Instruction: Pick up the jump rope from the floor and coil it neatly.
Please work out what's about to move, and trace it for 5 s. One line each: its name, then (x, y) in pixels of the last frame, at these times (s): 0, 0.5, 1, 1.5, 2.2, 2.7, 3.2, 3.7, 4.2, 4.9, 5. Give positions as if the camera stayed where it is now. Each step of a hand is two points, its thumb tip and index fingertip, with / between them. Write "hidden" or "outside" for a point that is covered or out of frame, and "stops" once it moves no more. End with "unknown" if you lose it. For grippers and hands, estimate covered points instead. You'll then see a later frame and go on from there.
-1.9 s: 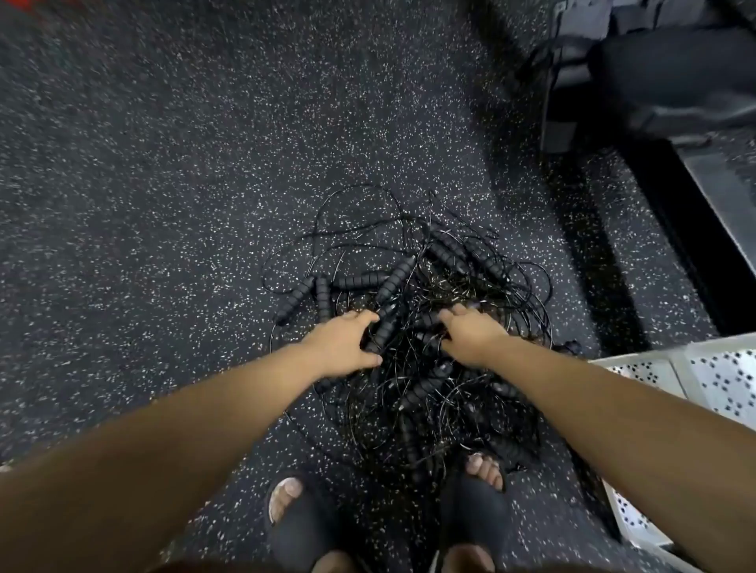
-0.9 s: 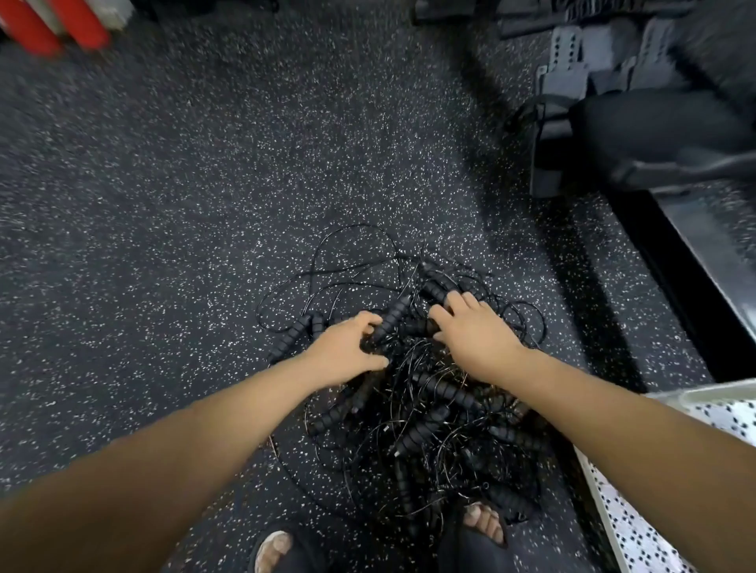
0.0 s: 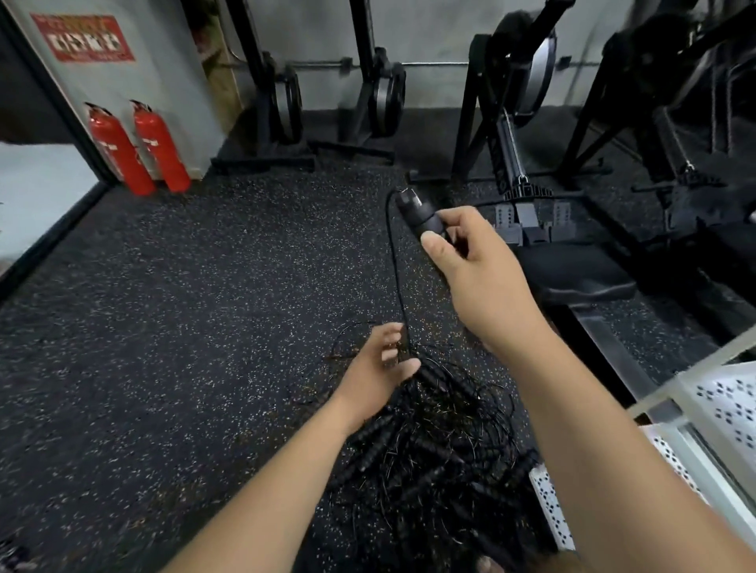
black jump rope with foam handles: (422, 217) (446, 285) (414, 335) (464, 319) (444, 328) (413, 340) (486, 316) (477, 329) (412, 342) (479, 323) (486, 322)
left hand: (418, 354)/(405, 328) (406, 325)/(419, 336) (387, 281)/(399, 282) (412, 341)/(437, 337) (399, 304)/(413, 312) (340, 277)/(353, 283) (436, 318)/(456, 347) (427, 326)/(435, 332) (352, 279)/(363, 277) (446, 322)/(457, 329) (451, 352)/(452, 356)
right hand: (429, 231)/(429, 225) (447, 284)/(445, 276) (389, 343)/(408, 350) (429, 290)/(437, 297) (421, 346)/(413, 326) (392, 354)/(402, 349) (457, 282)/(465, 275) (449, 311)/(449, 294) (398, 355)/(410, 352) (452, 285)/(461, 276) (462, 282)/(474, 274)

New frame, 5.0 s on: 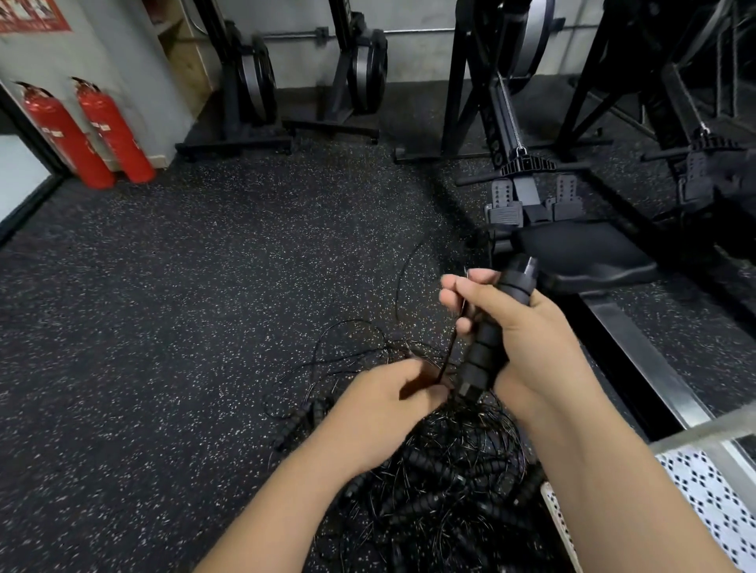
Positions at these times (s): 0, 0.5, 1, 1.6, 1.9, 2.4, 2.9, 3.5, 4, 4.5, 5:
black jump rope with foam handles: (490, 331) (423, 351) (415, 344) (487, 332) (470, 355) (399, 373) (462, 350) (500, 336) (416, 364) (431, 348) (497, 328)
left hand: (447, 382)/(448, 386) (383, 323)/(395, 332) (308, 295)/(344, 316) (460, 421)/(470, 421) (426, 373)/(424, 399) (320, 295)/(341, 305) (365, 317)/(386, 326) (438, 405)/(457, 413) (350, 309)/(366, 302) (317, 293)/(357, 319) (457, 400)/(471, 402)
right hand: (459, 287)/(475, 273) (402, 381)/(401, 369) (376, 383)/(382, 364) (456, 289)/(467, 272) (426, 324)/(433, 311) (375, 415)/(378, 397) (408, 331)/(411, 312) (473, 287)/(483, 277) (391, 397)/(386, 375) (388, 373)/(387, 353) (465, 283)/(470, 262)

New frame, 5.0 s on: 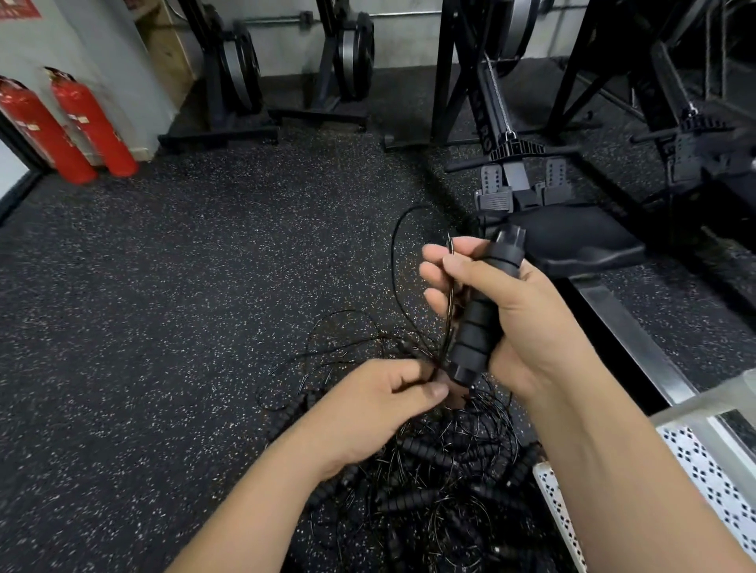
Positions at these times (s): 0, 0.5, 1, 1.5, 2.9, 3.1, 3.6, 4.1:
black jump rope with foam handles: (482, 311) (419, 349) (420, 335) (477, 311) (467, 315) (475, 313) (480, 311) (486, 312)
left hand: (443, 385)/(457, 386) (335, 293)/(364, 294) (298, 283)/(344, 305) (409, 362)/(421, 368) (445, 385)/(435, 366) (433, 401)/(433, 381) (414, 454)/(417, 426) (372, 445)/(383, 429)
right hand: (448, 267)/(454, 245) (395, 377)/(374, 351) (380, 363)/(372, 338) (439, 273)/(447, 245) (428, 275)/(444, 262) (438, 266)/(455, 252) (451, 253)/(472, 238) (464, 251)/(485, 240)

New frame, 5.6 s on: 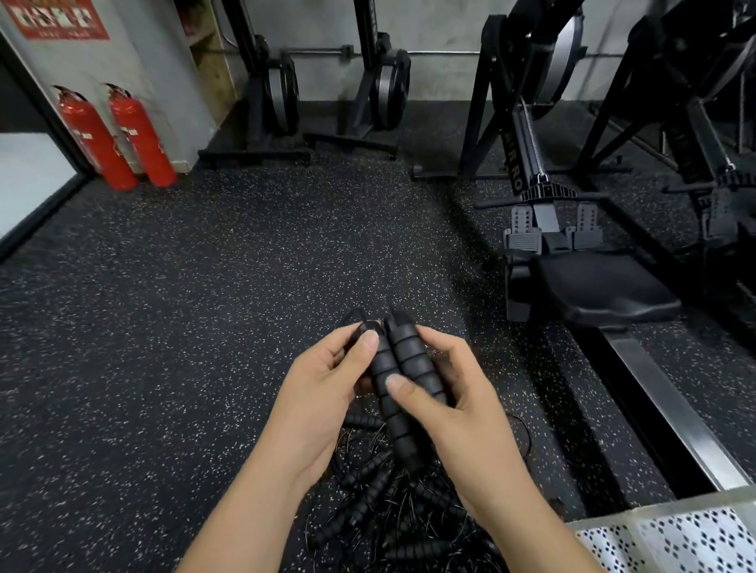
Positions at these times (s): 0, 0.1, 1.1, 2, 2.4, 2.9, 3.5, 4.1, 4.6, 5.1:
black jump rope with foam handles: (399, 369) (396, 372) (415, 358) (408, 466) (440, 367) (443, 390) (404, 463) (443, 361) (435, 434) (401, 479)
left hand: (371, 337)/(385, 328) (371, 333)/(380, 327) (394, 397)/(398, 401) (415, 402)/(390, 404) (400, 362)/(410, 393) (423, 395)/(400, 419) (412, 355)/(408, 409) (421, 398)/(404, 426) (430, 419)/(390, 416) (418, 394)/(400, 401)
right hand: (390, 385)/(410, 333) (368, 419)/(401, 337) (401, 424)/(411, 378) (448, 533)/(417, 475) (430, 440)/(421, 375) (449, 446)/(451, 398) (441, 546)/(394, 456) (433, 409)/(451, 371) (441, 494)/(423, 437) (447, 548)/(406, 474)

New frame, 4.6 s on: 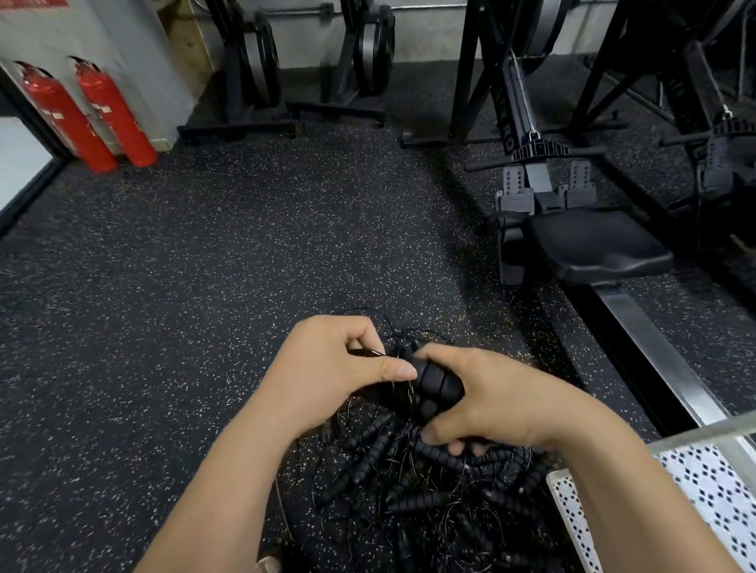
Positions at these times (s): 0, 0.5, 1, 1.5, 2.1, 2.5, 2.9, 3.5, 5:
black jump rope with foam handles: (423, 384) (388, 424) (419, 304) (423, 344) (402, 391) (429, 292) (428, 356) (400, 378) (378, 427)
left hand: (417, 369)/(378, 369) (401, 342)/(387, 354) (388, 328)/(400, 356) (417, 336)/(392, 359) (383, 335)/(385, 354) (410, 326)/(401, 373) (422, 359)/(406, 374) (365, 341)/(374, 356) (384, 359)/(379, 358)
right hand: (431, 440)/(412, 388) (434, 483)/(394, 420) (408, 354)/(431, 311) (422, 390)/(440, 349) (452, 458)/(421, 388) (424, 344)/(453, 301) (436, 407)/(452, 352) (445, 443)/(430, 373) (426, 463)/(414, 393)

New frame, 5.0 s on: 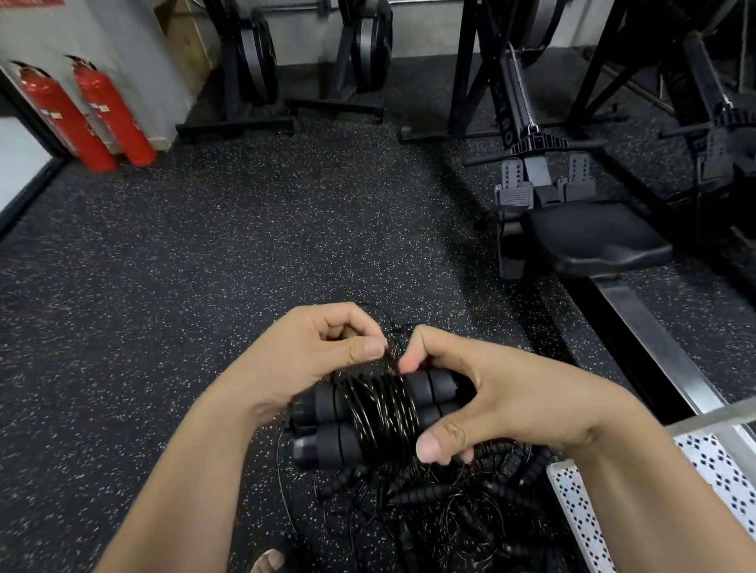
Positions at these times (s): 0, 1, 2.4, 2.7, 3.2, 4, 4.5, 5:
black jump rope with foam handles: (376, 416) (404, 297) (482, 274) (461, 285) (435, 289) (404, 269) (401, 266) (418, 281)
left hand: (382, 349)/(377, 348) (390, 334)/(395, 359) (420, 329)/(452, 297) (426, 335)/(441, 307) (408, 316)/(413, 326) (384, 296)/(395, 313) (381, 293)/(395, 307) (401, 313)/(406, 324)
right hand: (423, 450)/(411, 381) (408, 346)/(441, 273) (442, 293)/(477, 272) (426, 306)/(457, 281) (431, 310)/(433, 314) (428, 321)/(469, 285) (403, 335)/(425, 345) (441, 327)/(445, 336)

